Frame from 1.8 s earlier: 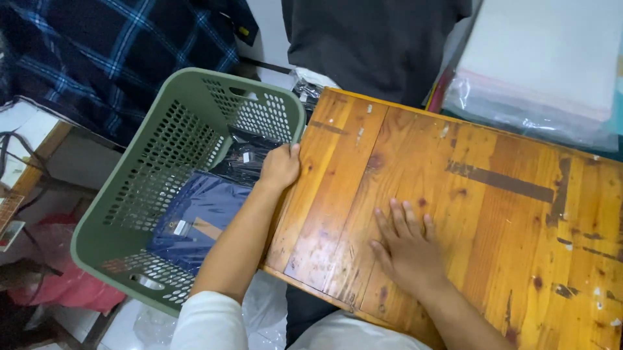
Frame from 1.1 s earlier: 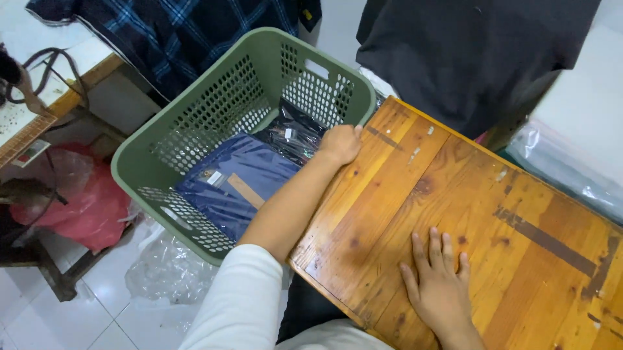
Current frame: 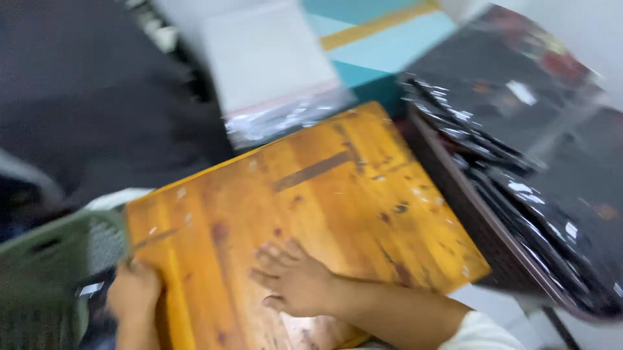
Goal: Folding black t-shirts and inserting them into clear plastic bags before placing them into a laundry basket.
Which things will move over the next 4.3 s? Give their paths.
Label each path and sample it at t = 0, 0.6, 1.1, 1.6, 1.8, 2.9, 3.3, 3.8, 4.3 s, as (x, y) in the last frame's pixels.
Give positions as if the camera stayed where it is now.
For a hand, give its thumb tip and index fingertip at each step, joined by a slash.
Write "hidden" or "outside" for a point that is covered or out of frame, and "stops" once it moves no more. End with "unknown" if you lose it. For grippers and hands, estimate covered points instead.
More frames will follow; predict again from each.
black t-shirt with colorful print: (501, 83) (501, 83) (501, 83) (529, 69) (472, 160) (314, 246) (311, 243) (311, 241) (317, 240)
crinkled clear plastic bag: (501, 83) (501, 83) (501, 83) (527, 69) (469, 160) (314, 244) (311, 243) (311, 240) (318, 239)
left hand: (137, 263)/(132, 264) (287, 229)/(259, 206) (479, 154)/(497, 139) (463, 107)/(468, 100) (364, 131)/(368, 128) (312, 251)/(288, 222) (329, 263)/(285, 220) (336, 277)/(285, 220) (337, 282)/(287, 219)
right hand: (264, 304)/(250, 273) (453, 228)/(455, 200) (518, 231)/(549, 201) (520, 231)/(555, 203) (487, 221)/(609, 188) (344, 232)/(352, 233) (348, 230)/(358, 232) (360, 265)/(366, 267) (406, 232)/(410, 232)

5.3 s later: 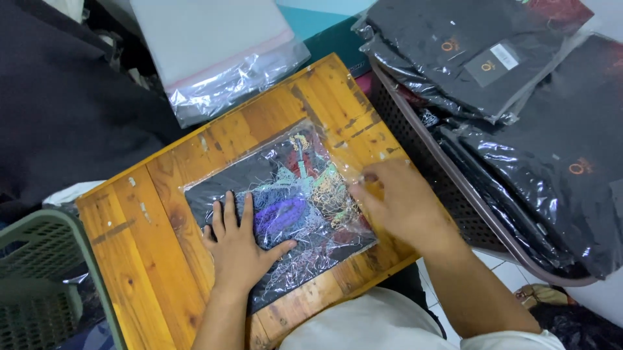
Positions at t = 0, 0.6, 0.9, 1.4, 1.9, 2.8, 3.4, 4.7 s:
black t-shirt with colorful print: (282, 212) (278, 217) (278, 215) (272, 220) (302, 201) (269, 231) (281, 217) outside
crinkled clear plastic bag: (284, 210) (282, 214) (284, 212) (276, 216) (179, 288) (174, 345) (138, 343) outside
left hand: (295, 240)/(248, 194) (296, 250)/(249, 197) (207, 240)/(194, 235) (196, 250)/(196, 245) (66, 337)/(42, 340) outside/(158, 333) outside outside
right hand: (347, 192)/(357, 180) (350, 187)/(347, 184) (347, 188)/(344, 186) (336, 188)/(344, 184) (356, 158)/(368, 159) outside/(166, 345) (265, 271)/(244, 232) outside

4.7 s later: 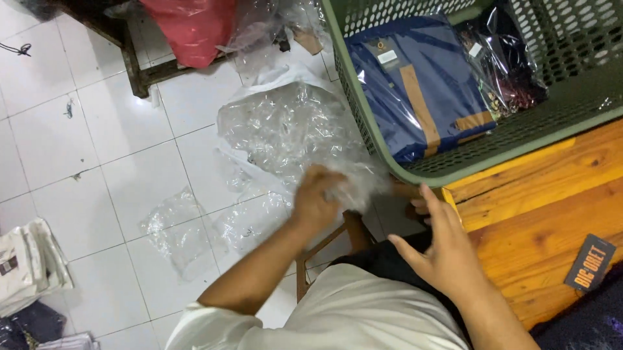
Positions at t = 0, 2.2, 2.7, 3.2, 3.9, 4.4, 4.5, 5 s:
black t-shirt with colorful print: (589, 326) outside outside outside outside outside outside outside
left hand: (337, 195)/(346, 180) (577, 309)/(615, 312) outside outside outside outside outside outside
right hand: (397, 240)/(426, 187) (531, 337)/outside outside/(602, 347) outside outside outside outside outside

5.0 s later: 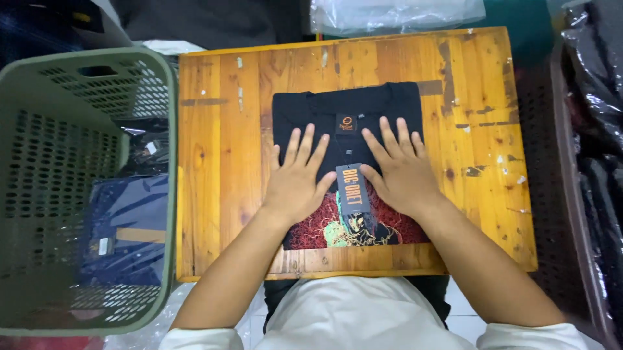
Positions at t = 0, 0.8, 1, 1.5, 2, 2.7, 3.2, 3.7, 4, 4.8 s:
left hand: (334, 175)/(326, 139) (347, 193)/(360, 171) (330, 185)/(337, 177) (334, 177)/(329, 146) (340, 175)/(313, 138) (341, 175)/(323, 137) (342, 173)/(327, 138) (356, 106)/(343, 87) stops
right hand: (362, 168)/(365, 136) (385, 150)/(383, 149) (384, 152)/(382, 149) (371, 158)/(383, 128) (369, 159)/(398, 123) (366, 160)/(384, 125) (368, 160)/(383, 125) (418, 54)/(428, 42) (423, 32)/(430, 4) (407, 23)/outside

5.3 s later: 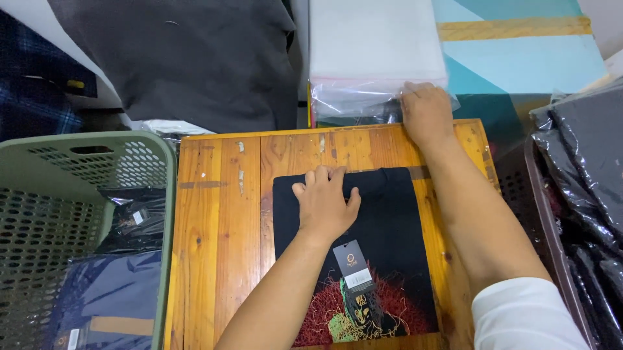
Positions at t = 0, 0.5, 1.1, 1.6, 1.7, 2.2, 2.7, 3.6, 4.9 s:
black t-shirt with colorful print: (352, 255) (352, 255) (352, 255) (352, 255) (352, 255) (352, 255) (352, 255) (353, 256) (402, 287)
smooth clear plastic bag: (376, 53) (380, 60) (399, 127) (405, 212) (384, 218) (371, 205) (349, 146) (339, 153) (315, 170)
left hand: (355, 190)/(344, 170) (356, 190)/(344, 169) (390, 224)/(362, 187) (349, 265)/(362, 264) (324, 274)/(336, 274) (295, 284)/(310, 270) (287, 215)/(292, 210) (292, 216)/(293, 209) (314, 231)/(316, 230)
right hand: (401, 96)/(404, 101) (399, 121)/(406, 124) (413, 213)/(411, 215) (420, 285)/(417, 275) (410, 293)/(412, 274) (399, 271)/(403, 231) (394, 183)/(399, 156) (391, 232)/(397, 198) (355, 269)/(373, 235)

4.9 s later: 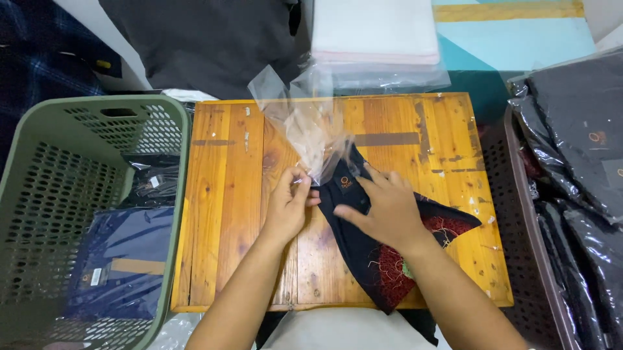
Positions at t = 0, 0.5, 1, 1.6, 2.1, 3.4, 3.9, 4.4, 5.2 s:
black t-shirt with colorful print: (380, 228) (383, 223) (397, 237) (411, 238) (415, 246) (389, 236) (379, 216) (374, 225) (357, 215)
smooth clear plastic bag: (307, 122) (301, 118) (310, 115) (297, 133) (274, 149) (260, 157) (253, 153) (267, 142) (289, 131)
left hand: (304, 177)/(307, 177) (303, 170)/(305, 170) (315, 167)/(311, 170) (347, 217)/(331, 177) (324, 193)/(324, 185) (330, 183)/(326, 186) (308, 170)/(309, 180) (311, 172)/(307, 182) (371, 207)/(369, 205)
right hand: (338, 208)/(356, 181) (337, 203)/(350, 191) (361, 221)/(367, 221) (389, 201)/(396, 205) (385, 218)/(395, 221) (362, 210)/(370, 210) (376, 200)/(381, 200) (347, 203)/(352, 203) (338, 191)/(342, 188)

